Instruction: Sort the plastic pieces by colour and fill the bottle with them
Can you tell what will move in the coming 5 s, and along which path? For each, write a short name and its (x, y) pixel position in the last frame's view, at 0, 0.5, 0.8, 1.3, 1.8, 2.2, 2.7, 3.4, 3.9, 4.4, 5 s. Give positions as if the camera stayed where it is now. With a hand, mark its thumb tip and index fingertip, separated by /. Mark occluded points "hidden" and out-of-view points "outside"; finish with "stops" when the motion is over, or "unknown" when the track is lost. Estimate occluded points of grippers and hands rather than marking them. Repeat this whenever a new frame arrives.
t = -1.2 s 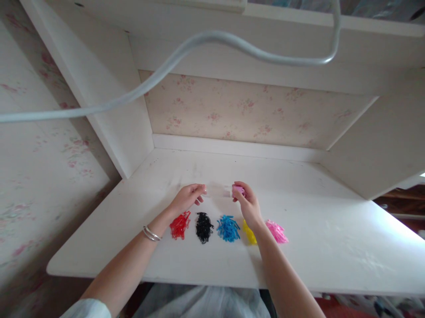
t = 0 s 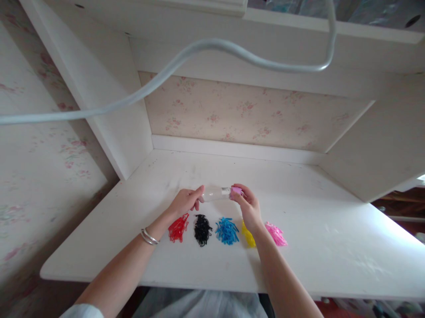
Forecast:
pink bottle cap: (236, 192) (236, 193) (236, 192) (236, 191) (237, 191) (237, 191) (237, 191) (237, 191) (241, 190) (240, 191) (223, 201)
left hand: (202, 188)/(203, 204) (200, 184)/(203, 186) (209, 197)/(206, 184) (205, 191)/(205, 185) (210, 201)/(207, 189) (209, 198)/(207, 190) (207, 193)/(207, 200) (213, 207)/(211, 192) (207, 194)/(209, 192) (207, 200)/(207, 187) (208, 198)/(210, 186)
right hand: (235, 193)/(234, 186) (235, 191)/(234, 187) (235, 190)/(234, 186) (235, 191)/(234, 185) (236, 192)/(235, 185) (234, 193)/(236, 184) (235, 194)/(240, 182) (235, 193)/(237, 183) (242, 191)/(242, 183) (237, 191)/(238, 184) (223, 204)/(220, 187)

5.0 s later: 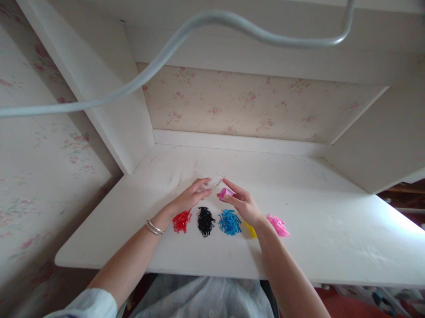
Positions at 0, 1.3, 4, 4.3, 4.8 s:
pink bottle cap: (225, 193) (281, 199) stops
left hand: (210, 191)/(212, 179) (225, 191)/(216, 182) (147, 208)/(152, 195) (176, 221)/(181, 221) (174, 223)/(178, 225)
right hand: (225, 196)/(222, 179) (275, 201)/(280, 192) (282, 217)/(278, 215) (241, 227)/(237, 230) (204, 244)/(200, 250)

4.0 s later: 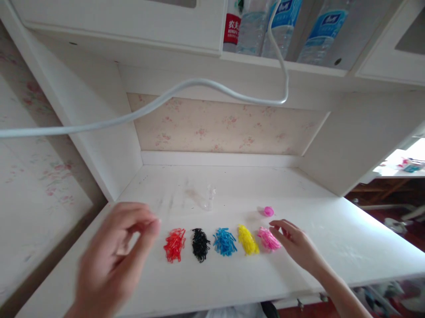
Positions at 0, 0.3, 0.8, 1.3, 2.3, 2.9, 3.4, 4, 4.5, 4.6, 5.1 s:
small red plastic piece: hidden hidden hidden hidden (188, 242) (207, 209) (180, 250) hidden hidden hidden hidden
left hand: (144, 238)/(149, 223) (170, 249)/(176, 248) (168, 252)/(172, 253) (168, 252)/(173, 249) (164, 249)/(166, 245) (163, 250)/(167, 244) (172, 258)/(175, 248) (187, 257)/(192, 253) (186, 248)/(190, 246) (191, 237)/(193, 235) (216, 203)/(209, 188)
right hand: (273, 229)/(269, 227) (237, 245)/(233, 249) (202, 270)/(198, 278) (200, 274)/(197, 283) (196, 239)/(196, 248) (212, 207)/(209, 212) (185, 255)/(186, 263) (271, 244)/(269, 241) (277, 244)/(273, 241) stops

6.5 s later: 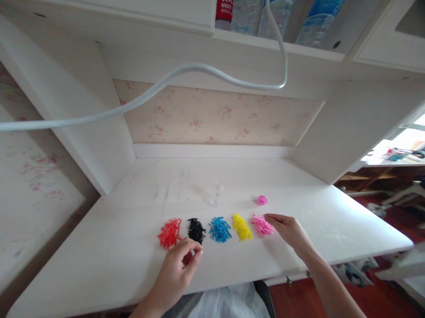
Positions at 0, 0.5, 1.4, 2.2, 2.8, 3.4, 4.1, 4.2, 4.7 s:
small pink plastic piece: (262, 216) (236, 187) (216, 203) (216, 203) hidden hidden hidden hidden hidden
small pink plastic piece: hidden hidden hidden hidden (246, 197) (220, 183) hidden hidden hidden
small pink plastic piece: hidden hidden hidden hidden hidden (280, 224) (231, 187) (223, 184) hidden
left hand: (202, 253)/(204, 257) (201, 254)/(204, 257) (212, 253)/(217, 256) (261, 226)/(261, 228) (246, 196)/(247, 199) (219, 180)/(221, 183) (205, 254)/(210, 257) stops
right hand: (266, 218)/(263, 217) (239, 187)/(236, 186) (250, 189)/(247, 189) (275, 230)/(270, 226) (278, 228)/(274, 227) (284, 227)/(280, 226) (236, 186)/(232, 185) (229, 182)/(225, 182) (231, 180)/(228, 182)

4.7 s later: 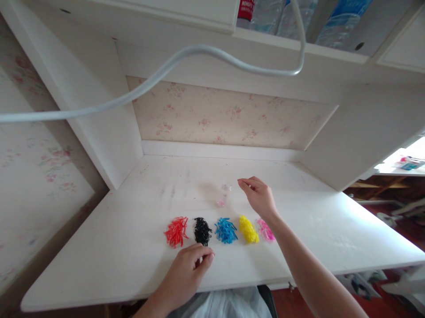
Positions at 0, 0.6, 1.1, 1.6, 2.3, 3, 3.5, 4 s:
small pink plastic piece: hidden hidden hidden (269, 219) (234, 183) (230, 183) hidden hidden
left hand: (212, 254)/(217, 260) (264, 253)/(261, 255) (269, 236)/(271, 237) (269, 218)/(266, 223) (232, 180)/(233, 184) (228, 181)/(231, 181) (210, 221)/(212, 220) (188, 234)/(190, 230)
right hand: (241, 182)/(237, 184) (283, 232)/(279, 232) (287, 236)/(281, 236) (279, 238)/(273, 234) (272, 238)/(266, 235) (272, 238)/(265, 234) (275, 235)/(269, 231) (280, 232)/(276, 232)

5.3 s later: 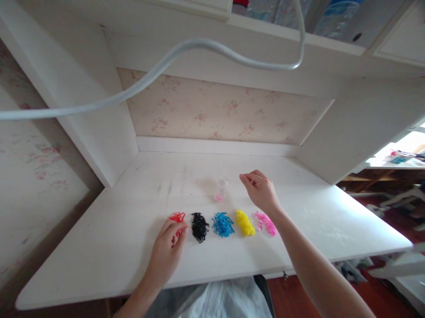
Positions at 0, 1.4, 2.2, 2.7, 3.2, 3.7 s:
small pink plastic piece: hidden (265, 216) (224, 179) hidden hidden hidden
small pink plastic piece: hidden hidden hidden (278, 228) (252, 202) (225, 176)
left hand: (186, 229)/(188, 228) (260, 223)/(262, 224) (223, 176)/(223, 178) (220, 183)/(220, 185) (211, 244)/(214, 247) (209, 242)/(212, 249)
right hand: (242, 177)/(240, 181) (279, 232)/(273, 230) (279, 233)/(275, 232) (282, 230)/(278, 230) unknown

